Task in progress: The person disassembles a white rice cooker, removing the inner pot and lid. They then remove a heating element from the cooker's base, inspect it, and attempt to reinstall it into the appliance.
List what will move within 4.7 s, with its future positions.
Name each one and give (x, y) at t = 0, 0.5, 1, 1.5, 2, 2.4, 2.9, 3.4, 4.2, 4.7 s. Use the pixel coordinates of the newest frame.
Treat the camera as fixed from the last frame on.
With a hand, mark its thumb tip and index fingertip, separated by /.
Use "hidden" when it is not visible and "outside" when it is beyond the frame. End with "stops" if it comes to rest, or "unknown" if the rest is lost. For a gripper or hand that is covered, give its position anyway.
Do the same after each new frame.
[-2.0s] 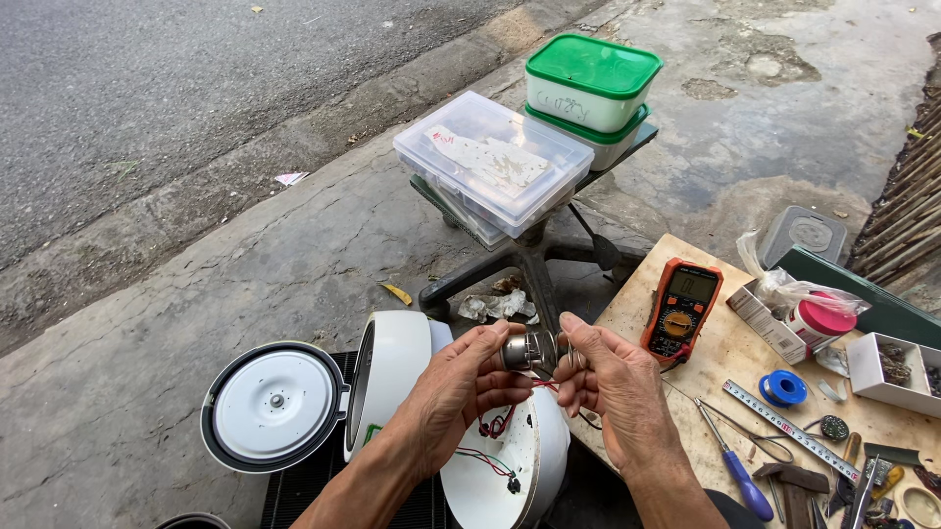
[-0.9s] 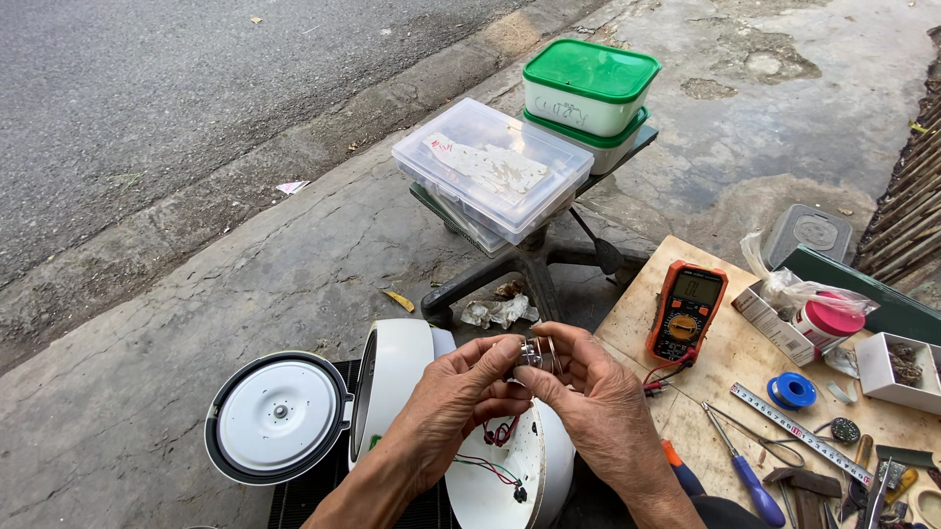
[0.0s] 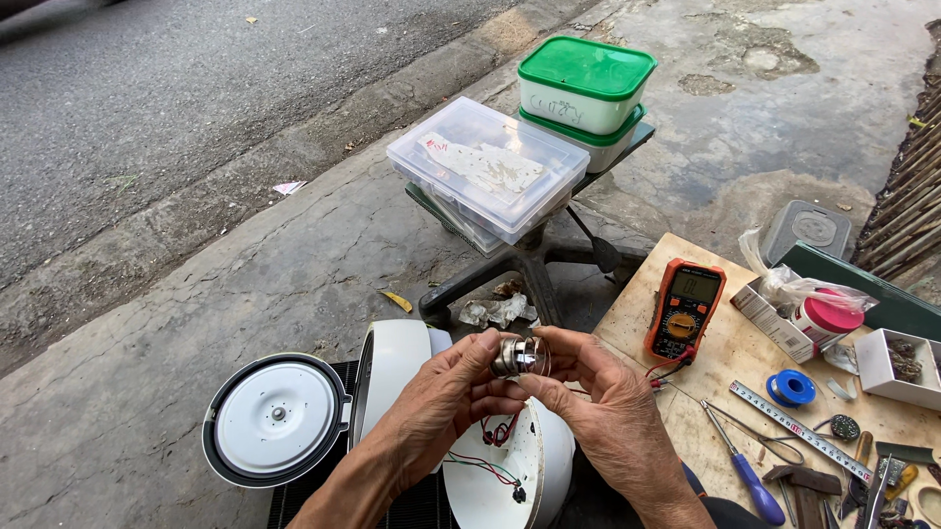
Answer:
left hand: (494, 334)/(525, 343) (491, 333)/(521, 336) (488, 334)/(521, 333) (499, 340)/(534, 329) (512, 344)/(548, 363) (507, 345)/(538, 374) (500, 339)/(530, 406) (504, 336)/(548, 358) (502, 339)/(520, 349) (501, 341)/(519, 350)
right hand: (523, 385)/(529, 334) (530, 381)/(538, 335) (531, 382)/(538, 333) (509, 388)/(520, 338) (513, 386)/(515, 348) (511, 388)/(519, 349) (501, 385)/(526, 345) (503, 382)/(522, 342) (501, 378)/(530, 333) (502, 378)/(531, 330)

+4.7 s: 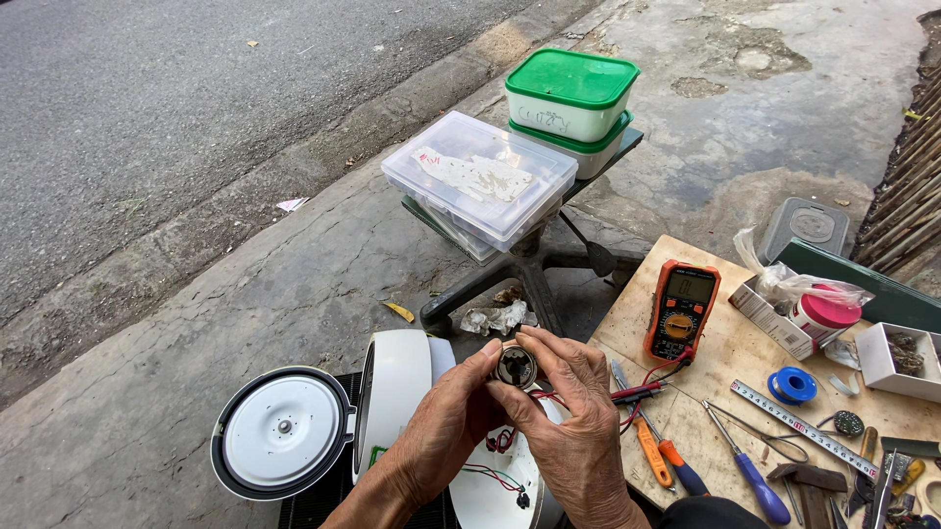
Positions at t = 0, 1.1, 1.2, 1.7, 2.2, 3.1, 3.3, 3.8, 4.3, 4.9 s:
left hand: (496, 347)/(514, 355) (490, 343)/(506, 350) (487, 339)/(509, 340) (484, 350)/(509, 330) (484, 346)/(508, 323) (492, 348)/(515, 322) (494, 349)/(520, 326) (492, 351)/(517, 329) (482, 344)/(520, 329) (485, 340)/(530, 339)
right hand: (498, 383)/(524, 335) (491, 394)/(515, 339) (492, 392)/(512, 338) (519, 396)/(532, 344) (522, 397)/(546, 346) (542, 386)/(579, 356) (545, 385)/(579, 354) (534, 393)/(560, 346) (509, 400)/(542, 336) (502, 394)/(527, 334)

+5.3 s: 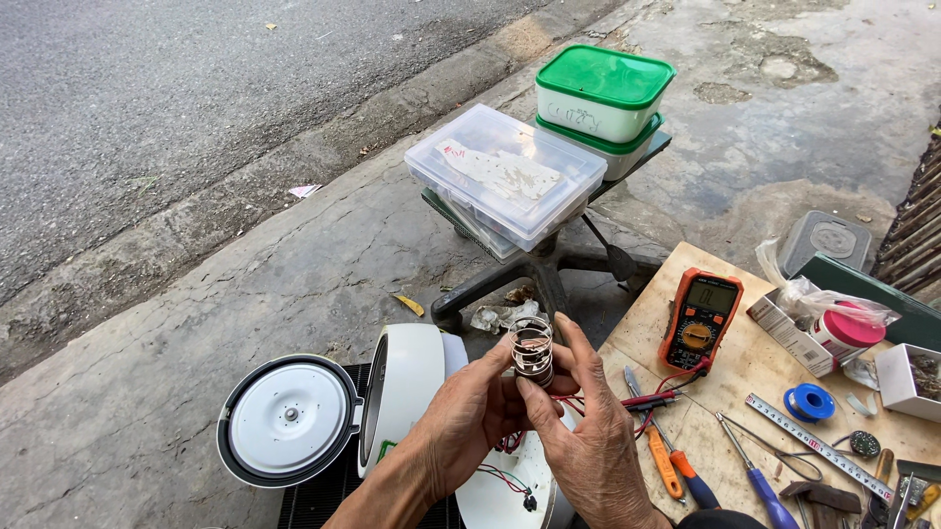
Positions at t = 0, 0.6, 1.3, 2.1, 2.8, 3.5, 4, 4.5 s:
metal thermostat with coil spring: (532, 353) (558, 359) (718, 412) (690, 393) (691, 378) (678, 422) (619, 400) (619, 397)
left hand: (512, 331)/(559, 356) (541, 322)/(592, 363) (708, 381)/(759, 413) (674, 381)/(713, 371) (665, 360)/(709, 379) (642, 422)/(649, 364) (600, 417)/(607, 375) (596, 408)/(604, 370)
right hand: (526, 388)/(561, 319) (552, 394)/(576, 331) (700, 444)/(742, 396) (675, 422)/(671, 350) (683, 390)/(688, 336) (674, 457)/(658, 364) (623, 421)/(609, 373) (630, 410)/(615, 379)

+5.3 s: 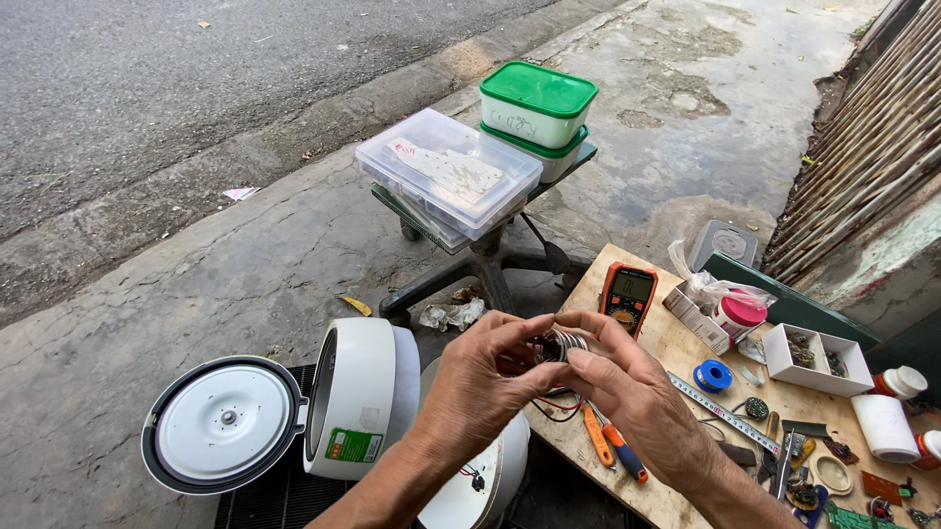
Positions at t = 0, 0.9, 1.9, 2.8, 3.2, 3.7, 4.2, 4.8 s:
metal thermostat with coil spring: (560, 347) (566, 353) (563, 355) (642, 444) (624, 425) (626, 427) (626, 427) hidden
white rice cooker body with hinged lid: (359, 397) (359, 397) (359, 397) (359, 397) (359, 397) (354, 400) (373, 398) (394, 394)
left hand: (565, 369)/(559, 322) (590, 380)/(570, 334) (595, 372)/(567, 335) (483, 380)/(465, 328) (406, 361)/(388, 321) (296, 372)/(309, 365) (340, 471)/(318, 440) (180, 475)/(117, 495)
right hand: (576, 355)/(553, 322) (589, 349)/(558, 314) (592, 344)/(552, 317) (647, 416)/(641, 425) (619, 403)/(624, 413) (677, 395)/(674, 398) (603, 417)/(593, 413) (476, 464)/(473, 438)

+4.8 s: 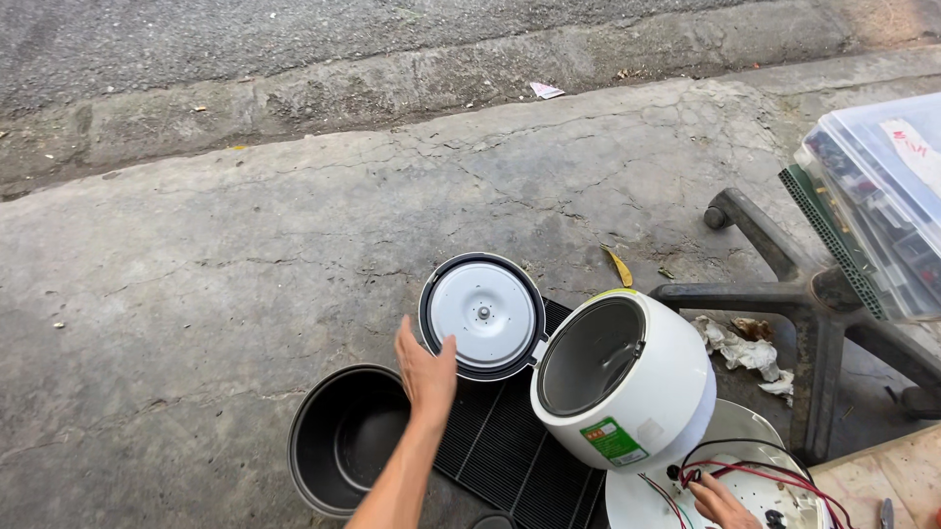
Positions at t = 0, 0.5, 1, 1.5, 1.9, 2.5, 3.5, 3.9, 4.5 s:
round silver inner lid plate: (482, 313) (482, 313) (482, 313) (480, 327) (485, 322) (481, 327) (494, 312) (575, 371) (563, 381)
left hand: (451, 339)/(404, 321) (452, 320)/(441, 325) (453, 336)/(423, 318) (444, 331)/(427, 326) (448, 327)/(431, 323) (453, 330)/(422, 330) (494, 337)/(476, 335) (561, 409)/(550, 412) (563, 416)/(548, 420)

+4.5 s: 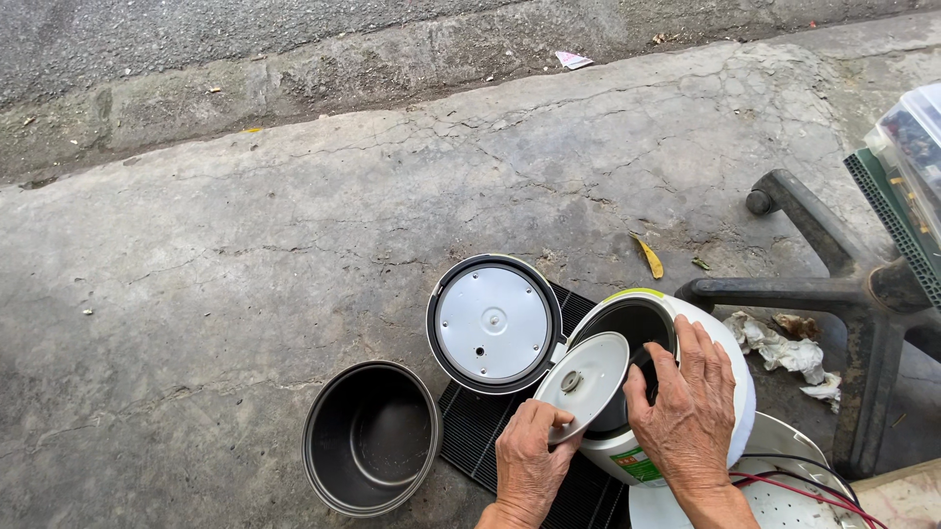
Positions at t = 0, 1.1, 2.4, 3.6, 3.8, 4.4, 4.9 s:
round silver inner lid plate: (581, 386) (577, 382) (535, 358) (498, 323) stops
left hand: (579, 425)/(564, 429) (581, 417)/(560, 421) (525, 378)/(512, 375) (485, 317)/(427, 279) (504, 322)/(427, 274) (502, 319)/(426, 280) (502, 320)/(431, 284)

